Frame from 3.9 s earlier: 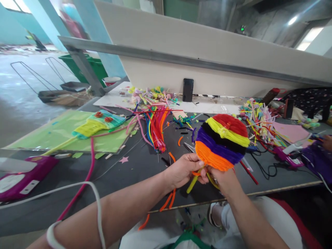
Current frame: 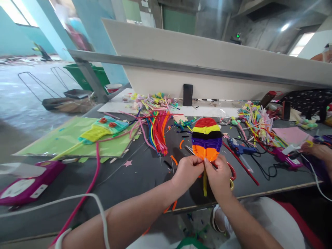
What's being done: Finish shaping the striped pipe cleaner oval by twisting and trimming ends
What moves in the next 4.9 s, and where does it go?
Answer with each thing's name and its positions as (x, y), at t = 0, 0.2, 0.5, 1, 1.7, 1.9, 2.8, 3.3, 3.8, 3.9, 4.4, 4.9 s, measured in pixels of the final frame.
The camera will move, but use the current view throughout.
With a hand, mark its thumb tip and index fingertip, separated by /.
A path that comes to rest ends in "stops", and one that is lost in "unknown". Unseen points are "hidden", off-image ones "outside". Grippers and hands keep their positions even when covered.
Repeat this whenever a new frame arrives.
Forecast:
striped pipe cleaner oval with yellow handle: (206, 140) (199, 137) (203, 141) (213, 145) (216, 147) (213, 145) (208, 143) (212, 144) (212, 142) (213, 141) (206, 140) (211, 142)
left hand: (204, 164)/(202, 170) (205, 161)/(204, 163) (205, 167)/(206, 166) (208, 165)/(205, 170) (207, 172)/(207, 175) (206, 170)/(206, 174) (208, 167)/(206, 167) (205, 167)/(205, 170) (208, 166)/(205, 169) (208, 167)/(206, 169) (206, 171)/(206, 172) (209, 169)/(204, 172)
right hand: (207, 159)/(206, 159) (207, 161)/(205, 156) (211, 161)/(207, 160) (210, 160)/(210, 156) (211, 166)/(205, 159) (209, 167)/(204, 160) (207, 162)/(206, 158) (210, 161)/(209, 158) (210, 166)/(207, 162) (210, 164)/(209, 159) (209, 168)/(205, 159) (209, 165)/(207, 157)

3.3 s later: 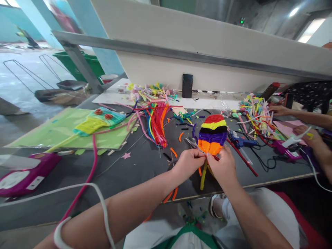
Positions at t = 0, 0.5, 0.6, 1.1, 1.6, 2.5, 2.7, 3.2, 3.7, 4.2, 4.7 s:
striped pipe cleaner oval with yellow handle: (213, 136) (213, 134) (214, 133) (207, 132) (212, 134) (214, 134) (216, 133) (205, 127) (210, 132) (207, 130) (215, 131)

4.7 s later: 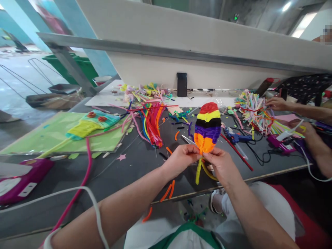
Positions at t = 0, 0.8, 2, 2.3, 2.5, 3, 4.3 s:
striped pipe cleaner oval with yellow handle: (208, 128) (184, 125) (182, 126) (188, 124) (185, 124) (179, 122) (181, 123)
left hand: (205, 156)/(200, 157) (200, 149)/(195, 155) (197, 147)/(192, 151) (198, 146)/(195, 151) (198, 146)/(194, 151) (196, 147)/(190, 150) (195, 145)/(194, 151)
right hand: (203, 153)/(202, 151) (200, 153)/(197, 156) (198, 154)/(194, 159) (199, 154)/(195, 158) (199, 153)/(196, 162) (200, 155)/(193, 162) (198, 157)/(197, 164)

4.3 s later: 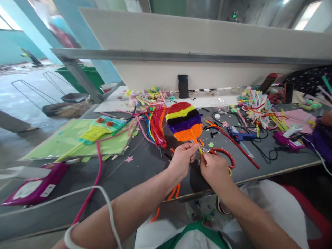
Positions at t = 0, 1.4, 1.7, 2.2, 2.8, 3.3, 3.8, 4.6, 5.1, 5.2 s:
striped pipe cleaner oval with yellow handle: (184, 123) (191, 122) (184, 128) (192, 121) (188, 119) (193, 119) (188, 123) (195, 116) (193, 111) (196, 110)
left hand: (199, 144)/(198, 150) (200, 146)/(197, 151) (199, 145)/(196, 151) (200, 146)/(200, 150) (198, 144)/(198, 147) (200, 146)/(200, 150) (200, 147)/(200, 152) (196, 143)/(193, 148) (178, 127)/(183, 128) (179, 127)/(184, 129)
right hand: (202, 157)/(202, 163) (200, 158)/(201, 162) (205, 157)/(204, 161) (199, 159)/(201, 164) (201, 159)/(198, 165) (203, 159)/(204, 163) (205, 159)/(205, 162) (201, 124)/(199, 123) (200, 115)/(198, 115) (201, 115)/(200, 115)

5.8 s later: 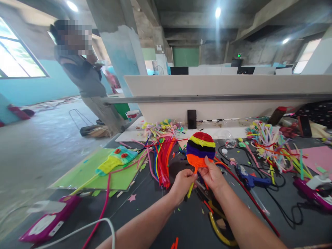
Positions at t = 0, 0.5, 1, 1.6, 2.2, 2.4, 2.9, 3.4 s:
striped pipe cleaner oval with yellow handle: (201, 151) (187, 159) (190, 165) (189, 170) (193, 172) (191, 173) (201, 169) (202, 171)
left hand: (198, 174)/(195, 179) (171, 157)/(179, 153) (176, 159)/(183, 156) (175, 157)/(179, 151) (179, 159)/(184, 154) (177, 159)/(182, 154) (184, 163)/(192, 163) (191, 171)/(196, 175)
right hand: (205, 157)/(205, 157) (195, 165)/(192, 163) (207, 156)/(199, 153) (204, 158)/(197, 155) (206, 160)/(201, 156) (204, 159)/(198, 155) (211, 154)/(209, 150) (212, 154)/(207, 151)

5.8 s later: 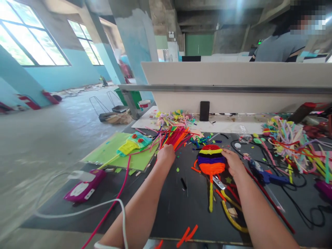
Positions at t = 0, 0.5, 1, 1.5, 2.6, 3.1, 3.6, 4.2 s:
striped pipe cleaner oval with yellow handle: (211, 161) (211, 161) (211, 162) (208, 165) (207, 167) stops
bundle of mostly red and orange pipe cleaners: (176, 139) (175, 142) (176, 143) (176, 145) (177, 148) stops
green pipe cleaner: hidden hidden hidden hidden (174, 139) (172, 140) (160, 135) (139, 110)
left hand: (176, 151)/(175, 152) (170, 145)/(171, 146) (172, 150)/(171, 150) (172, 144)/(172, 145) (168, 149)/(171, 145) (171, 149)/(172, 149) (159, 136)/(162, 138) (132, 121)/(131, 119)
right hand: (220, 152)/(220, 149) (220, 152)/(219, 149) (219, 152)/(218, 149) (216, 154)/(213, 152) (215, 155)/(212, 153) (214, 156)/(212, 153) (213, 157)/(210, 155) (222, 152)/(220, 145)

